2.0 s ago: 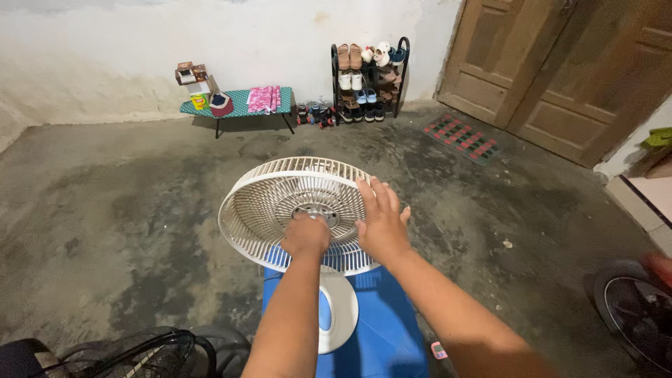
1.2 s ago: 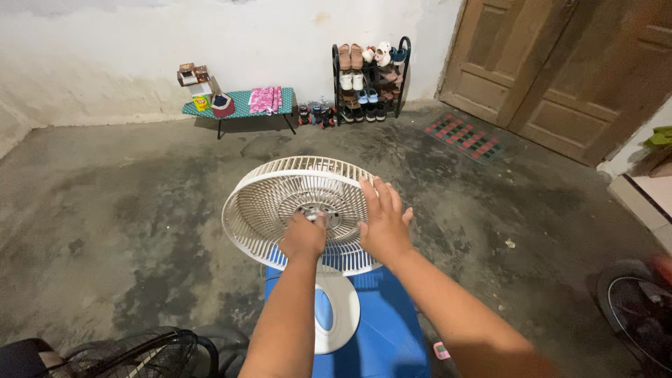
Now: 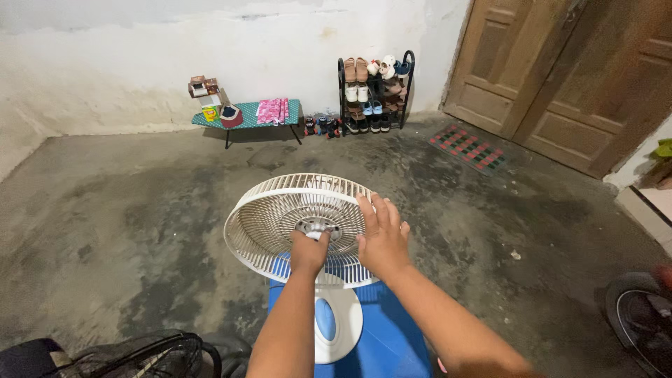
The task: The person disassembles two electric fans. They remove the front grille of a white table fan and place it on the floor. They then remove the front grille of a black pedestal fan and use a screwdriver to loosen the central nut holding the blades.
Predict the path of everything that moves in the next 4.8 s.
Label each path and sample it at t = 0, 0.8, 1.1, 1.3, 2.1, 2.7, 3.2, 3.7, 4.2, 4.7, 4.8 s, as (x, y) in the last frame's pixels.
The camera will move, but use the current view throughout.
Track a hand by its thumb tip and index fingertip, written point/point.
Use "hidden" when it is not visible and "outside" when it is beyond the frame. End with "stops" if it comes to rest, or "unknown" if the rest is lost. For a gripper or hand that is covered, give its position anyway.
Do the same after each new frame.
white plastic ring nut: (314, 234) (306, 259) (296, 265) (292, 267) (288, 273) (291, 292) (284, 326) outside outside outside outside
white rear fan grille: (307, 227) (301, 237) (299, 246) (298, 251) (302, 253) stops
left hand: (328, 232)/(300, 234) (320, 263)/(293, 253) (311, 268)/(283, 261) (307, 272)/(279, 264) (301, 284)/(278, 261) (307, 303)/(280, 275) (303, 337)/(266, 306) outside outside outside outside
right hand: (359, 240)/(361, 198) (357, 253)/(356, 210) (354, 264)/(353, 222) (353, 270)/(352, 227) (346, 287)/(343, 237) (345, 301)/(339, 245) (339, 320)/(333, 271) outside/(266, 352) outside outside outside

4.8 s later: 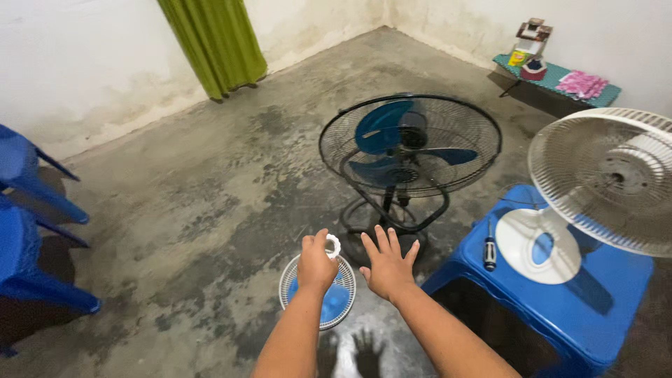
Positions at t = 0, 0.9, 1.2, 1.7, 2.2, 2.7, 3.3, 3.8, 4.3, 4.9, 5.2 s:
white plastic ring nut: (331, 246) (307, 273) (308, 278) (316, 286) (315, 292) hidden hidden hidden hidden (293, 303) (293, 303)
left hand: (336, 261)/(325, 231) (314, 287)/(299, 264) (313, 289)/(300, 270) (320, 295)/(310, 282) (318, 299)/(309, 291) (313, 294)/(301, 286) (317, 284)/(305, 270) (323, 270)/(311, 254) (327, 257)/(313, 237) (357, 252)/(345, 228) (393, 259)/(383, 231)
right hand: (364, 272)/(365, 235) (334, 297)/(335, 263) (334, 299)/(333, 270) (337, 298)/(337, 275) (336, 301)/(335, 280) (333, 300)/(333, 279) (333, 293)/(334, 270) (335, 276)/(340, 252) (344, 267)/(349, 236) (373, 266)/(384, 233) (409, 278)/(425, 245)

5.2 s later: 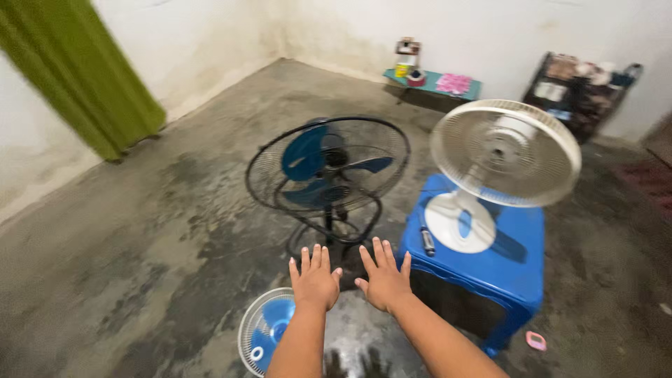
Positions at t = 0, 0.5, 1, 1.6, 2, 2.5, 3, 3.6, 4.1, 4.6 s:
left hand: (339, 270)/(323, 247) (399, 260)/(385, 234) (452, 231)/(438, 206) (471, 221)/(455, 193) (466, 196)/(453, 168) (455, 161)/(444, 131) (462, 133)/(462, 108) (452, 128)/(450, 119) (445, 133)/(444, 124) (440, 139)/(439, 127)
right hand: (357, 283)/(363, 247) (415, 273)/(426, 240) (470, 244)/(481, 216) (505, 223)/(519, 198) (511, 197)/(539, 169) (536, 174)/(545, 143) (530, 165)/(535, 142) (534, 158)/(537, 138) (532, 157)/(535, 139) (531, 165)/(532, 145)

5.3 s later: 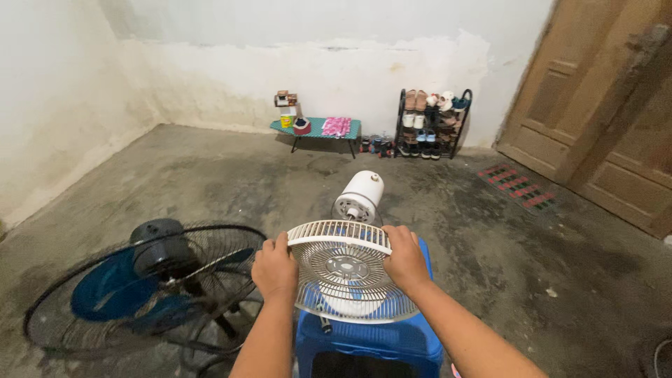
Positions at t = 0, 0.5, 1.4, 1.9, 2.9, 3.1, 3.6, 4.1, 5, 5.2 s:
white rear fan grille: (346, 270) (327, 302) outside outside outside outside outside outside outside outside
left hand: (289, 249)/(283, 235) (262, 289)/(255, 274) outside outside outside outside outside outside outside outside
right hand: (391, 252)/(384, 229) (368, 272)/(358, 253) (261, 339)/(244, 318) outside outside outside outside outside outside outside

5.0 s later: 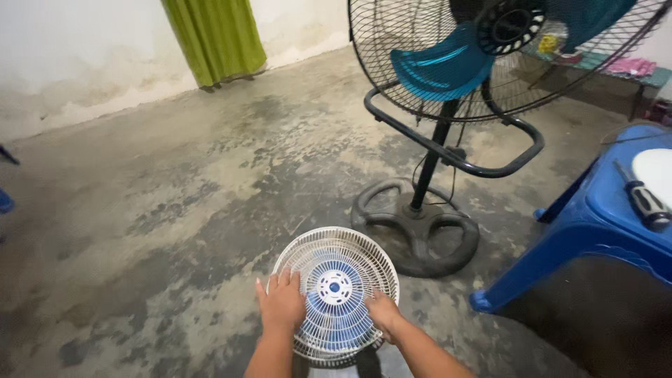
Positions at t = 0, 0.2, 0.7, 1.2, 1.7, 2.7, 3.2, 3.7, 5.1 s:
white rear fan grille: (334, 292) (329, 290) (344, 281) (344, 281) (344, 281) (344, 281) (344, 281) (344, 281) hidden
left hand: (303, 296)/(295, 271) (314, 287)/(306, 264) (341, 267)/(326, 242) (356, 233)/(336, 203) (431, 148)/(402, 114) outside/(647, 64) outside outside (650, 249)/(629, 219)
right hand: (365, 298)/(361, 295) (367, 283)/(379, 265) (393, 264)/(413, 236) (410, 229)/(431, 192) (486, 159)/(501, 120) outside outside outside outside

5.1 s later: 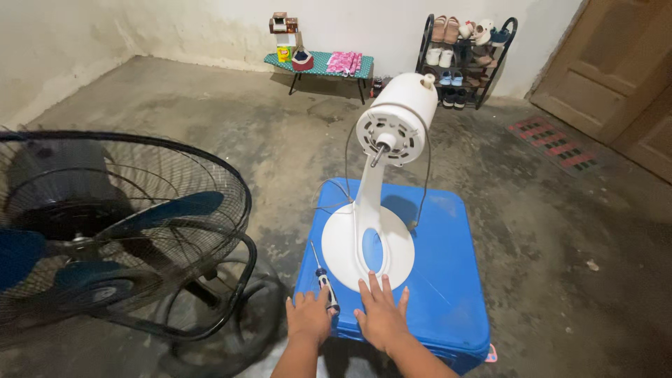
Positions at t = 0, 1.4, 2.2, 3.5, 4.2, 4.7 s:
screwdriver with blue and white handle: (324, 287) (320, 239) (335, 196) (349, 131) (349, 140) (356, 138)
left hand: (334, 311)/(324, 286) (330, 268)/(323, 260) (343, 220)/(329, 211) (359, 150)/(349, 150) (359, 158)/(348, 157) (367, 155)/(353, 157)
right hand: (358, 314)/(363, 281) (368, 276)/(376, 238) (376, 239)/(390, 204) (387, 152)/(390, 120) (404, 128)/(403, 107) (409, 126)/(409, 103)

